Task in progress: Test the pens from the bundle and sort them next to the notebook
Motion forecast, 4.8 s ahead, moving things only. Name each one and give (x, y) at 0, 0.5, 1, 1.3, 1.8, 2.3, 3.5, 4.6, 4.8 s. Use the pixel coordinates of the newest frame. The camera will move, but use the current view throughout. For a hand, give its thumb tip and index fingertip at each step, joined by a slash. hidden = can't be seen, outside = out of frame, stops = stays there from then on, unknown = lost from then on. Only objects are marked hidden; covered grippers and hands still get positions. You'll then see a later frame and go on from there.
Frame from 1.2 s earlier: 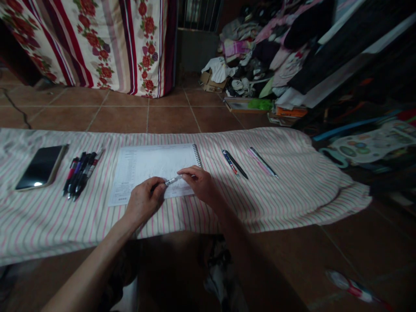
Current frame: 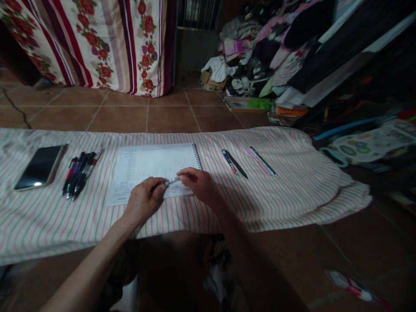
right hand: (181, 178)/(177, 176) (180, 180)/(177, 179) (178, 181)/(177, 182) (177, 181)/(176, 184) (177, 180)/(179, 187) (175, 176)/(178, 192) (178, 178)/(176, 181) (177, 177)/(176, 179) (177, 176)/(179, 184)

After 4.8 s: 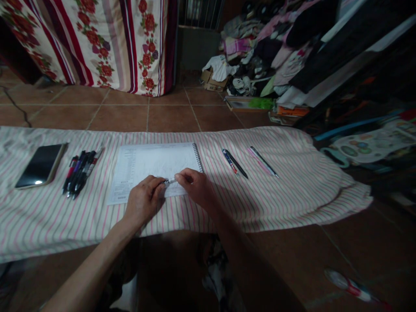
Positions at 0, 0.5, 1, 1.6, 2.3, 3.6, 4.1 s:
right hand: (177, 176)/(179, 183) (178, 176)/(173, 170) (177, 177)/(173, 178) (176, 178)/(177, 184) (178, 177)/(175, 179) stops

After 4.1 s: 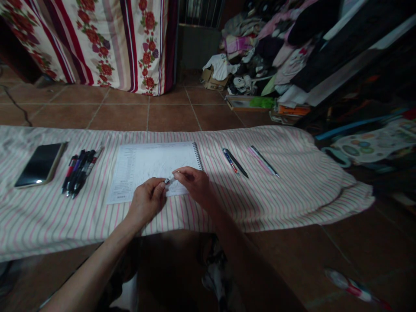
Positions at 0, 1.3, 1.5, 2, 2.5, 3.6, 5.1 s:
black pen with clear silver end: (166, 182) (167, 180) (168, 179) (159, 175) (160, 170) (173, 171) (187, 171)
left hand: (164, 184)/(168, 185) (166, 183)/(169, 180) (169, 182)/(170, 179) (161, 170)/(160, 167) (158, 169)/(158, 166) (164, 171)/(165, 172) (176, 211)/(184, 203)
right hand: (176, 174)/(173, 176) (176, 171)/(172, 173) (177, 170)/(173, 170) (172, 177)/(170, 177) (168, 188)/(168, 182) (173, 175)/(172, 169) (177, 170)/(176, 172)

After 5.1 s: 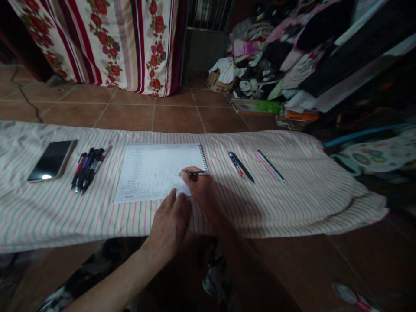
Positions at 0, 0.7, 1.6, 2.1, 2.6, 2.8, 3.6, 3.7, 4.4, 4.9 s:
black pen with clear silver end: (194, 173) (193, 174) (197, 172) (202, 175) (269, 185) (304, 197) (290, 164) (287, 163) (280, 165) (280, 165)
right hand: (184, 172)/(182, 174) (182, 173)/(179, 174) (187, 170)/(184, 170) (190, 173)/(188, 174) (240, 173)/(225, 177) (255, 174)/(245, 177) (280, 165)/(283, 166) (278, 165)/(280, 166) (278, 169)/(275, 168) (279, 171)/(273, 169)

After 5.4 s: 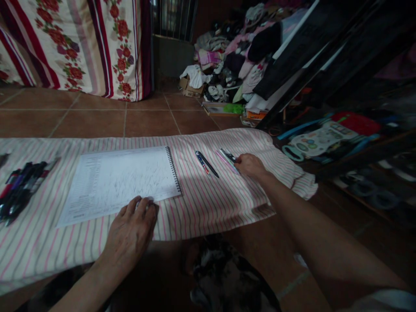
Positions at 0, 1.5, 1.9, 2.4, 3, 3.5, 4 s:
dark green-black pen: hidden (236, 150) (210, 164) (167, 175) (212, 195) (165, 192) (140, 205)
left hand: (149, 216)/(156, 208) (148, 217)/(155, 208) (149, 216)/(152, 208) (135, 207)/(135, 189) (165, 205)/(170, 197) (164, 216)/(167, 208) (138, 227)/(143, 227)
right hand: (236, 164)/(237, 164) (232, 156)/(238, 156) (212, 168)/(209, 166) (176, 187)/(172, 187) (208, 192)/(206, 192) (160, 205)/(158, 203) (149, 191)/(145, 191)

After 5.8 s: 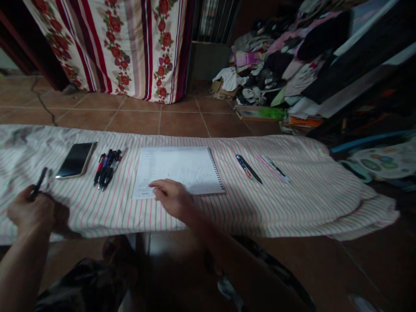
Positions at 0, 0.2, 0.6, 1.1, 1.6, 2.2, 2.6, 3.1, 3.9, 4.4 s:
white pen with red band: (118, 161) (118, 161) (120, 159) (121, 164) (159, 166) (195, 179) (198, 179) (192, 177) (196, 178) (179, 168)
right hand: (156, 190)/(147, 189) (125, 173)/(118, 172) (118, 169)/(116, 167) (122, 167)/(120, 166) (161, 179)/(162, 180) (203, 169)/(203, 178) (206, 167)/(206, 177) (201, 163)/(204, 174) (207, 161)/(203, 172) (202, 162)/(196, 161)

